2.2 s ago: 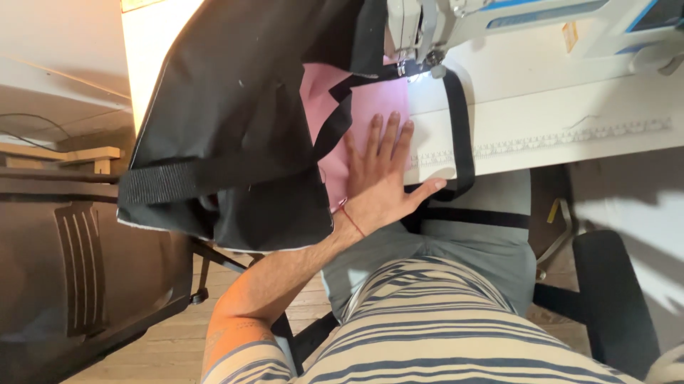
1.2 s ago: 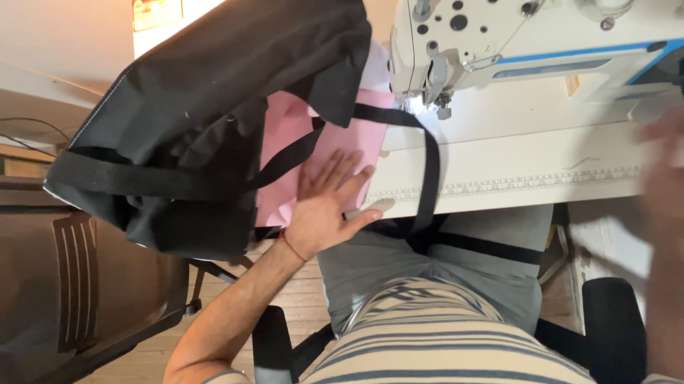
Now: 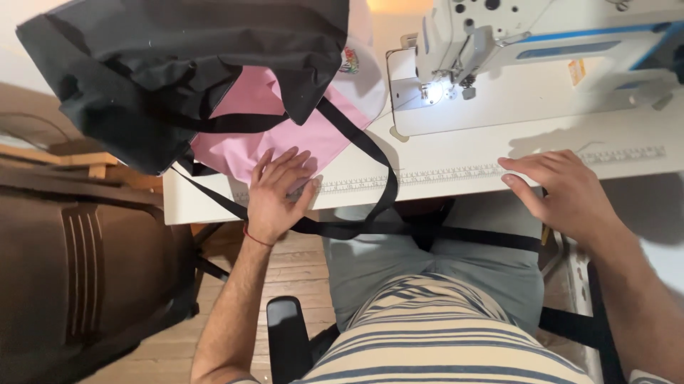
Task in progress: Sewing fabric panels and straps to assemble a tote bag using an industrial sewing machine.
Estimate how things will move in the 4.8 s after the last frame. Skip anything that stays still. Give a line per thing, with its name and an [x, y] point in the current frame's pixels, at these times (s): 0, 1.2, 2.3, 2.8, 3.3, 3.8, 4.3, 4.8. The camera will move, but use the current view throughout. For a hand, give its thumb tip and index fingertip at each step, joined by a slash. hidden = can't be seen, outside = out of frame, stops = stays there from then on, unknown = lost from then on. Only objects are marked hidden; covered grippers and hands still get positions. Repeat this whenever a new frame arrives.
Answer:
pink, white and black tote bag with straps: [214, 85] [226, 81] [226, 81] [226, 81] [239, 77] [230, 64] [222, 80] [221, 93]
small green thread snips: hidden hidden hidden hidden hidden [425, 55] [414, 61] [409, 68]
left hand: [315, 182]/[310, 174] [254, 137]/[251, 132] [313, 125]/[308, 112] [333, 125]/[329, 111] [373, 98]/[370, 93] [380, 79]/[376, 75] [383, 73]/[377, 71] [389, 73]/[385, 72]
right hand: [506, 182]/[503, 165] [539, 249]/[541, 236] [664, 9]/[656, 4] unknown

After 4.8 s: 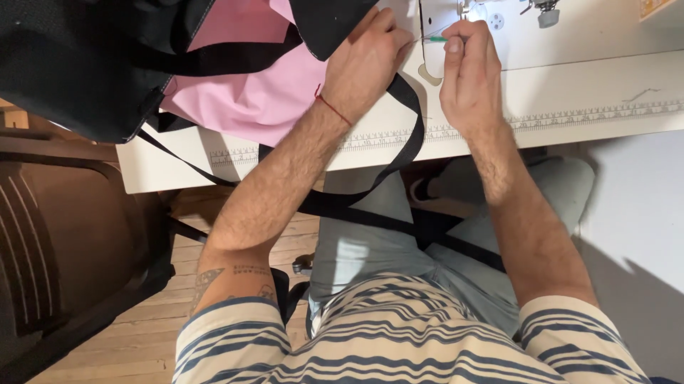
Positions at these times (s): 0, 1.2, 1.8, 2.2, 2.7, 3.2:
pink, white and black tote bag with straps: [182, 59] [152, 54] [167, 56] stops
left hand: [409, 43]/[404, 41] [365, 54]/[368, 47] [309, 172]/[305, 144] [297, 190]/[284, 165] [316, 175]/[306, 154] [324, 166]/[316, 145]
right hand: [458, 37]/[454, 33] [487, 40]/[477, 43] [364, 79]/[369, 64] [371, 75]/[397, 81] [398, 56]/[419, 66] [413, 61]/[420, 74]

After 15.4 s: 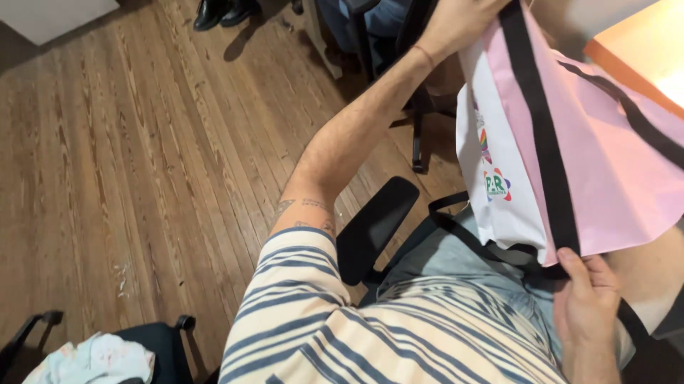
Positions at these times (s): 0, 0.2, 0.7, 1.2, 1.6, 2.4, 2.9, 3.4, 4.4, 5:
pink, white and black tote bag with straps: [561, 155] [548, 161] [549, 195] [527, 184] [523, 191] [516, 187] [514, 166] [564, 180] [517, 175] [499, 178]
left hand: outside/[497, 3] [466, 43]/[446, 77] [405, 157]/[406, 164] [388, 119]/[397, 125] [375, 134]/[384, 147] [377, 123]/[377, 130] [557, 237]/[559, 220] [411, 131]/[376, 152] [373, 130]/[351, 125] [544, 294]/[598, 290]
right hand: [566, 254]/[565, 249] [621, 264]/[628, 265] [621, 301]/[617, 289] [573, 290]/[567, 274] [586, 298]/[575, 279] [574, 301]/[569, 291] [559, 298]/[552, 288] [603, 311]/[596, 298] [559, 294]/[556, 277] [536, 299]/[550, 279]

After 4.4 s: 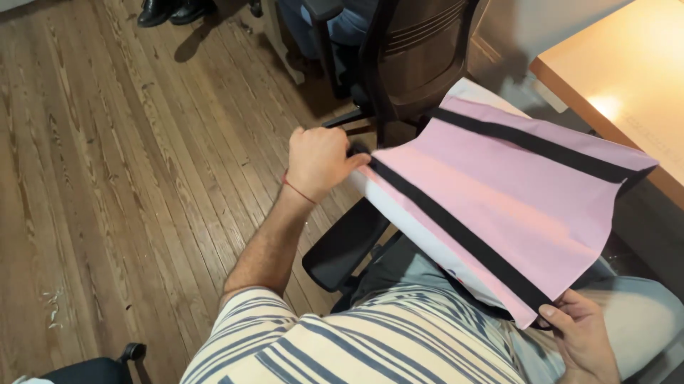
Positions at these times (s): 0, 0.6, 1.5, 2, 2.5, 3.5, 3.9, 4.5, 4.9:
pink, white and black tote bag with straps: [508, 197] [495, 201] [526, 232] [574, 223] [554, 227] [545, 218] [546, 95] [604, 156] [611, 143]
left hand: [374, 153]/[352, 147] [546, 315]/[597, 310] [587, 306]/[599, 299] [623, 299]/[635, 287] [598, 273]/[602, 262] [639, 225]/[649, 214] outside outside outside
right hand: [546, 311]/[542, 294] [531, 317]/[542, 298] [577, 320]/[592, 312] [625, 312]/[637, 304] [589, 289]/[591, 281] [653, 240]/[645, 229] outside/[679, 152] outside outside

